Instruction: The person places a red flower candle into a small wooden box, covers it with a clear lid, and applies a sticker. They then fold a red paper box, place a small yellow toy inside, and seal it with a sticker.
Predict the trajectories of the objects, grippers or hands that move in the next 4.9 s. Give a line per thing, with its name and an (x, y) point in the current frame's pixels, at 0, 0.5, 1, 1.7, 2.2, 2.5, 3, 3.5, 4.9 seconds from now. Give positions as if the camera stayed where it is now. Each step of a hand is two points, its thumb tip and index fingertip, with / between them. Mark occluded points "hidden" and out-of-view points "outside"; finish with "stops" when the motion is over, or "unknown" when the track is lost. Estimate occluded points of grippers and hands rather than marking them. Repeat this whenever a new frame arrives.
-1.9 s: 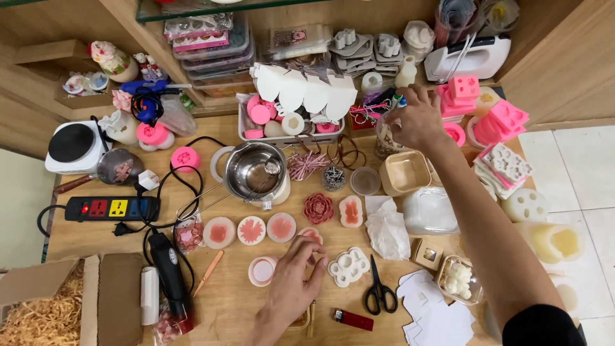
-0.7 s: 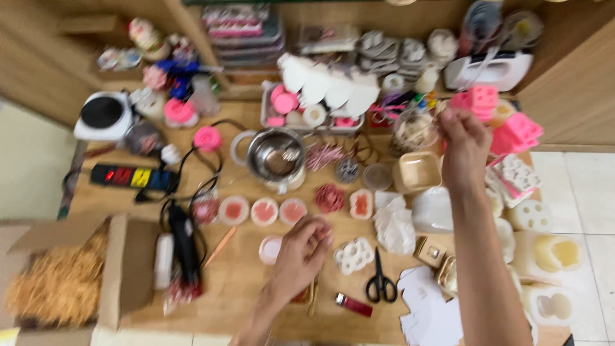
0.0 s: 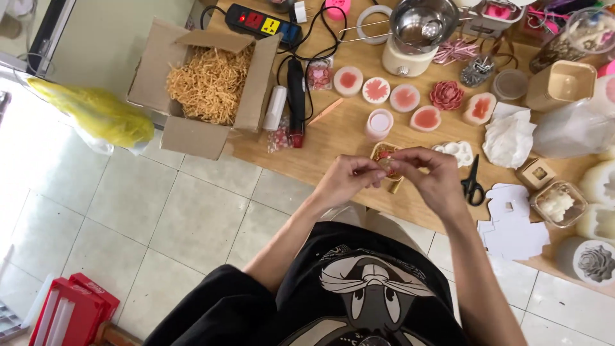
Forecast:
tan box with red flower candle: (386, 160) (386, 160) (381, 162) (414, 176) (453, 188) (469, 168) (475, 167) (479, 199) (460, 244)
small dried flower sprig: (386, 165) (389, 143) (392, 147) (399, 155) (436, 165) (451, 147) (456, 146) hidden hidden
clear plastic lid: (578, 130) (578, 130) (578, 130) (578, 130) (578, 130) (603, 119) outside (485, 201) (457, 221)
left hand: (382, 175)/(384, 175) (364, 168)/(365, 164) (369, 164)/(366, 164) (363, 154)/(389, 154) (420, 164)/(456, 173) (436, 149)/(470, 155) (440, 147)/(475, 154) (444, 170)/(487, 177) (417, 194)/(464, 201)
right hand: (394, 163)/(392, 154) (390, 144)/(393, 144) (387, 154)/(383, 147) (454, 182)/(446, 167) (588, 166)/(600, 149) (601, 145)/(600, 139) outside (530, 209)/(512, 187) (432, 285)/(503, 207)

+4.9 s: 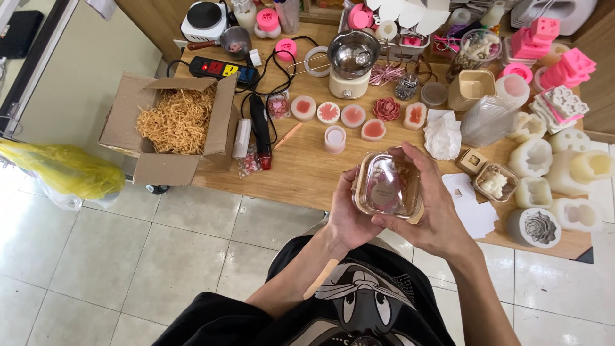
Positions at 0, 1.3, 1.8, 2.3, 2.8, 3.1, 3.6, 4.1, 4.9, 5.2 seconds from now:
tan box with red flower candle: (387, 186) (375, 198) (391, 191) (379, 187) (374, 179) (380, 174) (379, 174) (398, 174) (400, 182) (385, 186)
small dried flower sprig: hidden (360, 181) (377, 173) (362, 170) (358, 164) (364, 157) (360, 156) (370, 159) (389, 165) (367, 162)
clear plastic lid: (390, 185) (375, 196) (391, 189) (377, 185) (373, 177) (379, 173) (379, 173) (399, 172) (402, 181) (384, 186)
left hand: (357, 168)/(390, 166) (344, 166)/(383, 168) (358, 163)/(394, 163) (346, 165)/(379, 161) (340, 158)/(376, 154) (345, 151)/(385, 146) (345, 152)/(386, 148) (357, 146)/(395, 144) (362, 155)/(402, 148) (345, 152)/(408, 155)
right hand: (374, 222)/(402, 146) (367, 235)/(407, 144) (383, 231)/(424, 137) (372, 222)/(405, 136) (367, 215)/(399, 128) (382, 220)/(405, 133) (387, 219)/(403, 142) (380, 216)/(399, 130) (397, 231)/(446, 123) (408, 228)/(459, 128)

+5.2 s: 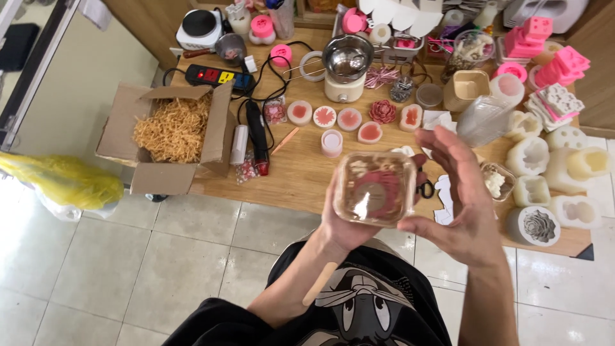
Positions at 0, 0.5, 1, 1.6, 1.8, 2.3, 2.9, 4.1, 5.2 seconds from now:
tan box with red flower candle: (375, 189) (348, 193) (355, 196) (366, 179) (383, 190) (379, 190) (390, 191) (473, 206) (478, 197)
small dried flower sprig: (357, 167) (339, 169) (349, 170) (357, 159) (377, 170) (376, 172) (388, 170) hidden hidden
clear plastic lid: (375, 189) (345, 193) (352, 194) (366, 179) (384, 190) (379, 190) (390, 191) (473, 206) (478, 196)
tan box with white candle: (496, 182) (496, 182) (496, 182) (496, 182) (496, 182) (491, 175) (483, 162) (478, 164) (478, 164)
flat white paper box templates: (443, 200) (443, 200) (443, 200) (443, 200) (443, 200) (443, 200) (443, 200) (425, 185) (423, 193)
left hand: (335, 158)/(396, 159) (313, 156)/(359, 167) (332, 153)/(383, 169) (340, 152)/(374, 161) (363, 161)/(388, 170) (364, 163)/(384, 171) (377, 161)/(391, 168) (459, 182)/(448, 193) (359, 210)/(359, 209)
right hand: (397, 230)/(440, 131) (367, 203)/(385, 168) (399, 183)/(392, 186) (383, 224)/(423, 150) (399, 226)/(424, 161) (469, 189)/(501, 177) (472, 172)/(494, 160) (484, 205)/(497, 205) (424, 227)/(421, 206)

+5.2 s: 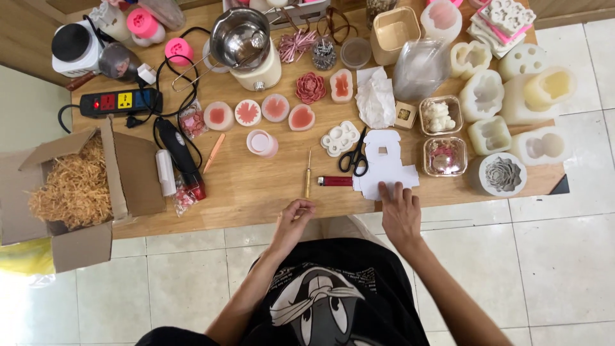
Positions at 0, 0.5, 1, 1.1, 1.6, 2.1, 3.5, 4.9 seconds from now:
black scissors: (356, 156) (356, 156) (356, 156) (354, 156) (346, 141) (347, 139) hidden (308, 129)
left hand: (313, 209)/(314, 207) (294, 208)/(300, 205) (294, 207)/(297, 206) (293, 207)/(296, 206) (294, 202)/(298, 201) (298, 203)/(302, 203) (178, 216)/(182, 210) (55, 206)/(67, 201)
right hand: (391, 205)/(383, 182) (445, 248)/(448, 257) (365, 183)/(374, 178) (350, 170)/(369, 172) (343, 152)/(355, 144) (353, 143)/(359, 139) (320, 148)/(323, 139) (183, 111)/(194, 91)

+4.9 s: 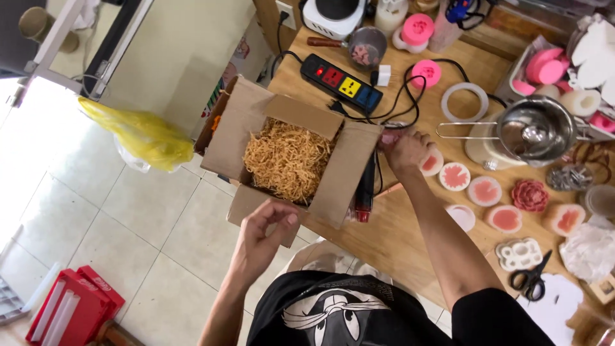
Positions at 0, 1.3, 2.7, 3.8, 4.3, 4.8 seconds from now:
small orange toy figure: (215, 122) (215, 122) (531, 270) (595, 228) (570, 228) (484, 210)
left hand: (295, 217)/(298, 211) (222, 130)/(223, 117) (504, 268)/(497, 261) (600, 184)/(600, 170) outside (570, 212)/(569, 207)
right hand: (384, 142)/(408, 133) (393, 136)/(393, 130) (594, 273)/(558, 254) outside outside outside

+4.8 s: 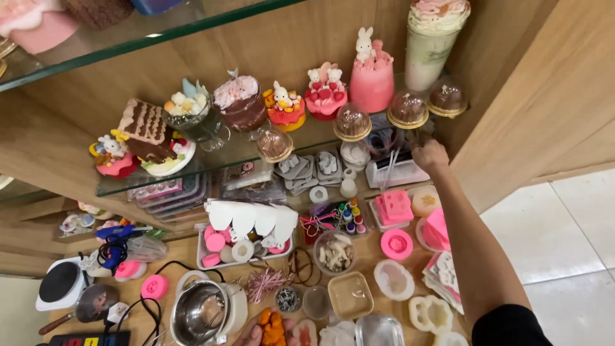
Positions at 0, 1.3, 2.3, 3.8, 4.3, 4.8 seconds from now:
small orange toy figure: (272, 329) outside outside outside outside outside
clear plastic cup of packets: (421, 134) outside outside outside stops
left hand: (257, 325)/(275, 308) outside outside outside outside outside
right hand: (412, 140)/(423, 133) outside outside outside outside outside

